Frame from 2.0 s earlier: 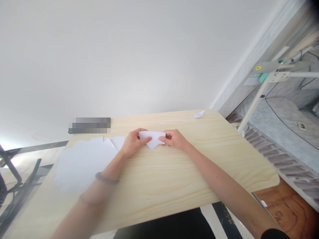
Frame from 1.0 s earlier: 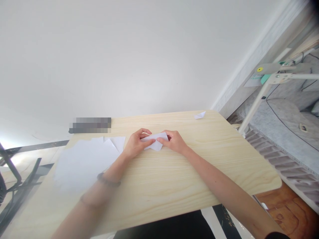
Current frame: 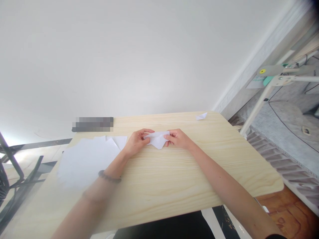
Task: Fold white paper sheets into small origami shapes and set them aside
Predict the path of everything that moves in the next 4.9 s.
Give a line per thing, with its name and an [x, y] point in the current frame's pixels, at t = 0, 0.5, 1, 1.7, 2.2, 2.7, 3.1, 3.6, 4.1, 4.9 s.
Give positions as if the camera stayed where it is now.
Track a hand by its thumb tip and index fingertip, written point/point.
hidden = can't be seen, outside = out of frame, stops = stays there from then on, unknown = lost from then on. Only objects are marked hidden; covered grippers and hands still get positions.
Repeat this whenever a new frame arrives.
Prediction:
left hand: [152, 140]/[154, 133] [151, 135]/[150, 132] [149, 133]/[146, 126] [152, 136]/[151, 132] [150, 140]/[153, 138] [151, 139]/[153, 136] [151, 139]/[154, 137] [151, 137]/[153, 137] stops
right hand: [164, 137]/[164, 142] [165, 134]/[164, 136] [165, 133]/[165, 133] [166, 133]/[165, 131] [165, 139]/[164, 137] [166, 138]/[162, 137] [164, 140]/[161, 138] [163, 136]/[160, 134] stops

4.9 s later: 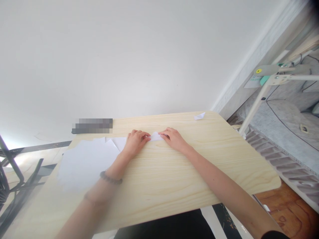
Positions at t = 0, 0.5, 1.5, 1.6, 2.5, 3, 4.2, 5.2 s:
left hand: [149, 138]/[150, 137] [150, 140]/[153, 140] [151, 141]/[155, 142] [150, 141]/[154, 142] [143, 138]/[146, 143] [151, 139]/[153, 138] stops
right hand: [162, 135]/[158, 134] [162, 136]/[160, 136] [162, 136]/[160, 136] [162, 136]/[160, 136] [162, 136]/[160, 136] [161, 137]/[160, 136] [172, 137]/[164, 134] [159, 138]/[156, 139]

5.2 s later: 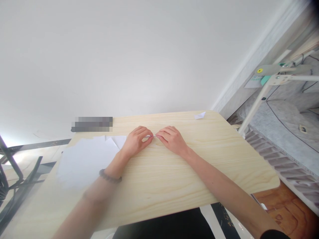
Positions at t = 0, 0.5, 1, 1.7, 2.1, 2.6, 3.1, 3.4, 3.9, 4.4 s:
right hand: [159, 137]/[156, 138] [157, 139]/[155, 140] [164, 133]/[163, 134] [161, 135]/[160, 136] [158, 139]/[160, 139] [161, 139]/[166, 138] [163, 134]/[161, 132] [162, 134]/[162, 131] [162, 135]/[161, 135] [162, 135]/[161, 136]

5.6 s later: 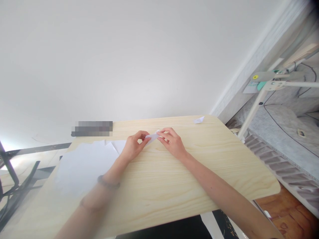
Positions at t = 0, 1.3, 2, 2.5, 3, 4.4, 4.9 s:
folded white origami paper: [154, 137] [154, 135] [154, 136] [151, 139] [146, 149] [148, 152] [147, 152]
left hand: [150, 138]/[149, 136] [148, 139]/[152, 134] [151, 140]/[152, 134] [153, 140]/[153, 139] [152, 141]/[153, 144] [156, 145]/[155, 149] [154, 145]/[154, 148]
right hand: [161, 139]/[157, 134] [163, 137]/[158, 134] [162, 137]/[158, 133] [160, 141]/[157, 139] [159, 144]/[155, 143] [159, 148]/[158, 156] [163, 147]/[161, 154]

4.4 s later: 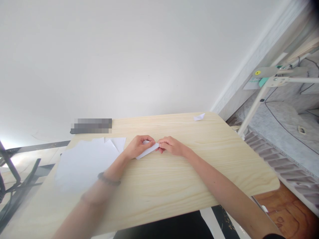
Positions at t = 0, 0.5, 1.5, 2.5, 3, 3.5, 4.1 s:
folded white origami paper: [148, 149] [147, 150] [156, 132] [157, 135] [157, 135] stops
left hand: [156, 142]/[154, 146] [154, 142]/[154, 145] [152, 137]/[151, 133] [152, 138]/[151, 135] [151, 138]/[152, 134] [150, 139]/[153, 136] [150, 138]/[154, 139]
right hand: [159, 145]/[158, 153] [163, 144]/[161, 151] [166, 133]/[164, 137] [163, 139]/[162, 137] [162, 139]/[161, 137] [162, 140]/[161, 138] [161, 139]/[158, 136]

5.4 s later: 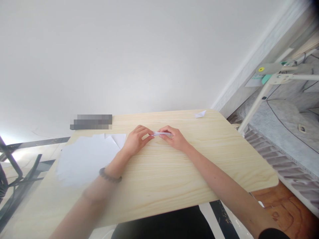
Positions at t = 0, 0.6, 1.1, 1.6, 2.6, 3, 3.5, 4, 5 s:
left hand: [153, 138]/[154, 135] [153, 137]/[154, 134] [152, 135]/[152, 133] [150, 133]/[149, 132] [151, 132]/[150, 134] [151, 134]/[151, 132] stops
right hand: [162, 136]/[160, 134] [162, 136]/[159, 134] [162, 135]/[161, 132] [162, 133]/[159, 128] [165, 130]/[161, 130] [164, 131]/[160, 131] [164, 129]/[161, 131] [164, 130]/[160, 131] [162, 135]/[160, 137]

